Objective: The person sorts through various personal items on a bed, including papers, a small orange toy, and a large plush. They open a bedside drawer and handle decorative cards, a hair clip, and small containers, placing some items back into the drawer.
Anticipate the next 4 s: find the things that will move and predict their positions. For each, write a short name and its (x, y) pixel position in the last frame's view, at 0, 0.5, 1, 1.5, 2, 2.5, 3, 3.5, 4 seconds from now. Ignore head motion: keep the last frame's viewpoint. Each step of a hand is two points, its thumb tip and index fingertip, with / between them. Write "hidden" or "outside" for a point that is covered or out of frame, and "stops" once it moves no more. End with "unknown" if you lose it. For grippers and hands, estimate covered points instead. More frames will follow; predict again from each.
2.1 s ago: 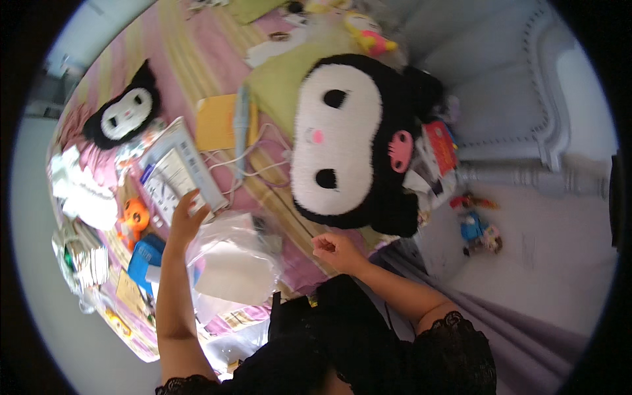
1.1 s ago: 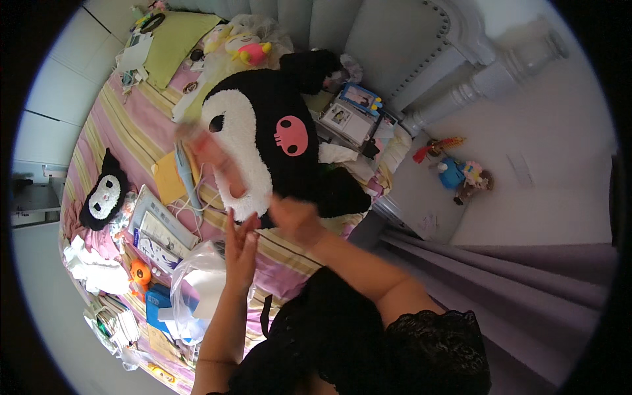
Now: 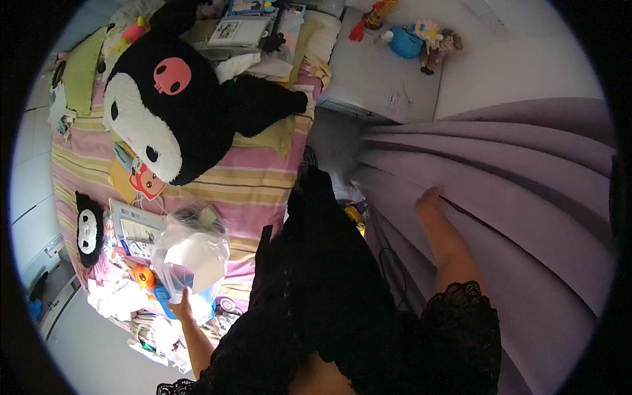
translucent plastic bag with papers: (193, 259) (200, 245) (308, 215) (340, 172) (378, 133) (383, 148) (353, 148) (360, 193) (359, 150)
purple curtain: (513, 217) (507, 210) (508, 242) (508, 242) (534, 173) (534, 181) (534, 181) (451, 279) (466, 243)
left hand: (183, 290)/(164, 296) (165, 308)/(170, 299) (237, 296)/(255, 240) (374, 189)/(374, 170) (393, 147)/(386, 142) (384, 124)/(387, 118) (349, 111)/(366, 117) (347, 172)/(362, 164) (347, 145)/(355, 138)
right hand: (421, 212)/(423, 196) (394, 217)/(400, 207) (376, 171)/(352, 174) (374, 169)/(390, 152) (394, 129)/(394, 129) (383, 134)/(386, 127) (372, 206)/(382, 204) (420, 314)/(420, 338) (446, 342)/(436, 351)

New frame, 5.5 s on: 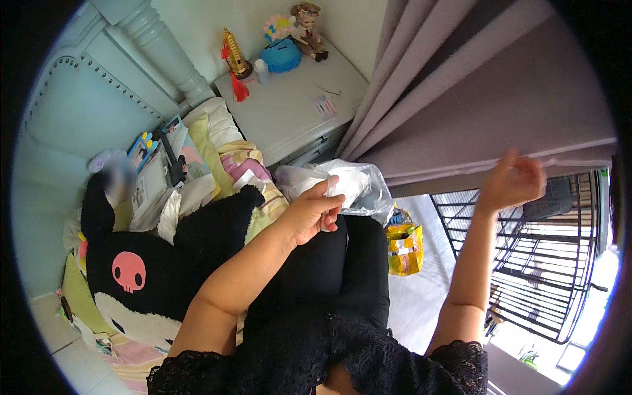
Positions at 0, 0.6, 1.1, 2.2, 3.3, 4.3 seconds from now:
translucent plastic bag with papers: (346, 188) (322, 168) (301, 156) (317, 169) (309, 182) (331, 214)
purple curtain: (484, 99) (474, 100) (457, 96) (474, 121) (459, 135) (459, 135)
wooden drawer with gray front: (316, 150) hidden hidden hidden (325, 165) (331, 160)
left hand: (341, 197)/(339, 181) (320, 183)/(319, 172) (308, 178)/(309, 171) (290, 200)/(294, 197) (289, 198)/(287, 209) (353, 234)/(351, 224)
right hand: (509, 148)/(534, 160) (387, 124)/(387, 119) (326, 120)/(339, 116) (382, 128)/(387, 124) (327, 150)/(330, 140) (347, 186)/(351, 174)

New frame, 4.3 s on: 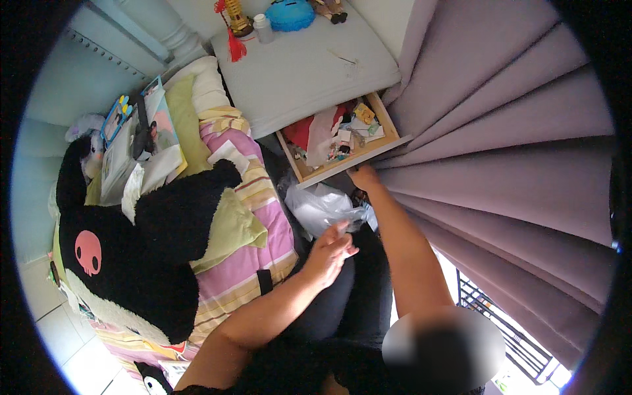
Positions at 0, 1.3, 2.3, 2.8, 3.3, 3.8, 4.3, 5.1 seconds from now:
translucent plastic bag with papers: (324, 207) (238, 376) (266, 66) (297, 54) (299, 55) (294, 49) (282, 55) (289, 52)
white tissue sheet: (322, 136) (322, 136) (322, 136) (322, 136) (340, 128) (305, 42) (301, 29) (301, 29)
red lion dance envelope, orange face: (299, 131) (299, 131) (299, 131) (299, 131) (299, 131) (299, 131) (299, 131) (357, 133)
left hand: (347, 236)/(348, 221) outside/(137, 352) (209, 71)/(191, 64) (269, 119)/(207, 95) (287, 101)/(299, 74) (289, 100)/(305, 86) (248, 35)/(254, 27) (293, 152)/(279, 125)
right hand: (354, 171)/(361, 158) (307, 262)/(324, 242) (304, 79)/(309, 49) (379, 84)/(388, 77) (327, 141)/(332, 138) (338, 40)/(330, 22) (337, 115)/(341, 112) (366, 145)/(363, 139)

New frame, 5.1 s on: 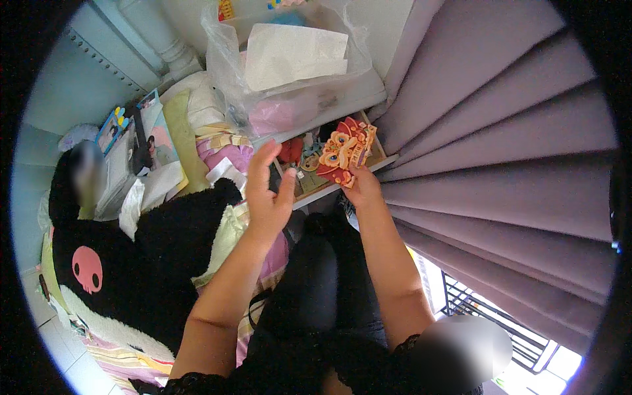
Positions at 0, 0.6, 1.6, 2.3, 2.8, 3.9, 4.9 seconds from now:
red lion dance envelope, orange face: (345, 151) (334, 211) (279, 266) (308, 354) (296, 373) (331, 350) (318, 311)
red lion dance envelope, pale face: hidden hidden (387, 256) (369, 288) (376, 291) (364, 268) (321, 269)
left hand: (290, 172)/(278, 147) (329, 217)/(306, 164) (241, 250)/(251, 247) (310, 299)/(290, 281) (311, 319)/(298, 319) (302, 304)/(294, 308) (246, 282)/(242, 262)
right hand: (352, 161)/(349, 155) (360, 216)/(334, 205) (407, 270)/(400, 266) (385, 300)/(375, 295) (390, 303)/(377, 269) (359, 290)/(353, 278) (362, 297)/(361, 291)

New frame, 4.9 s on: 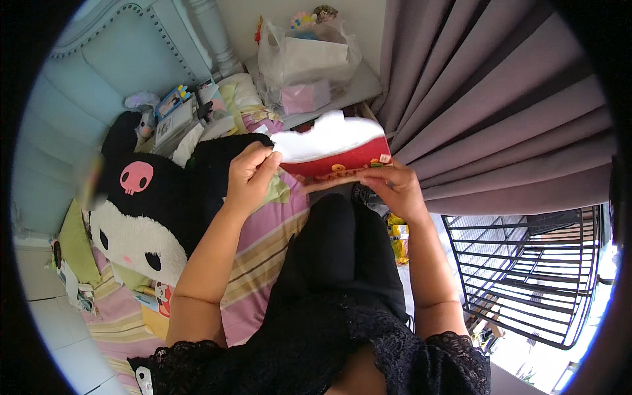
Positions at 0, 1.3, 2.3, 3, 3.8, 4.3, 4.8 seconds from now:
red lion dance envelope, orange face: (331, 184) (313, 30) (307, 66) stops
white card of press-on nails: hidden (344, 118) (351, 151) (342, 128) (344, 165) (334, 171) (247, 276)
left hand: (279, 160)/(278, 152) (293, 74)/(293, 59) (335, 181)/(332, 179) (333, 129)/(339, 133) (325, 169)/(325, 171) (311, 178)/(316, 181) (239, 277)/(233, 271)
right hand: (365, 183)/(363, 175) (334, 31)/(343, 25) (338, 168)/(345, 164) (361, 140)/(357, 134) (351, 146)/(343, 152) (353, 156)/(342, 163) (363, 157)/(363, 157)

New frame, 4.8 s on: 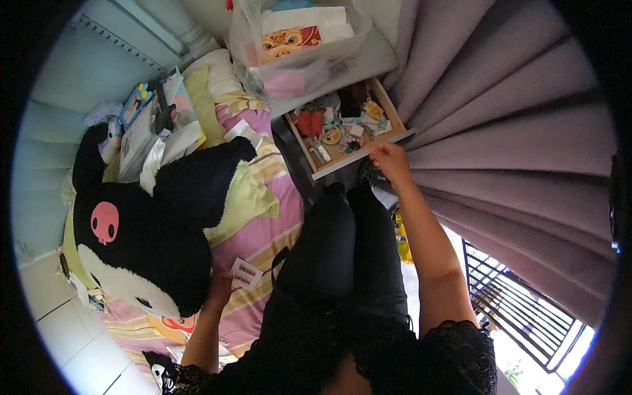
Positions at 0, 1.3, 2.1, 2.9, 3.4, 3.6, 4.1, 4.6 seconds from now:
beaded keychain with key and lollipop charm: (353, 144) (327, 169) (289, 227) (294, 245) (266, 243) (258, 252) hidden hidden
left hand: (235, 282)/(229, 275) (313, 143)/(337, 140) (281, 228)/(283, 214) (280, 238)/(281, 223) (233, 247)/(237, 239) (242, 253)/(239, 244) (278, 232)/(274, 220) (330, 177)/(326, 168)
right hand: (371, 151)/(371, 150) (348, 201)/(340, 194) (349, 204)/(341, 176) (323, 240)/(321, 238) (295, 229)/(294, 231) (286, 241)/(285, 240) (339, 172)/(337, 170) (328, 147)/(335, 134)

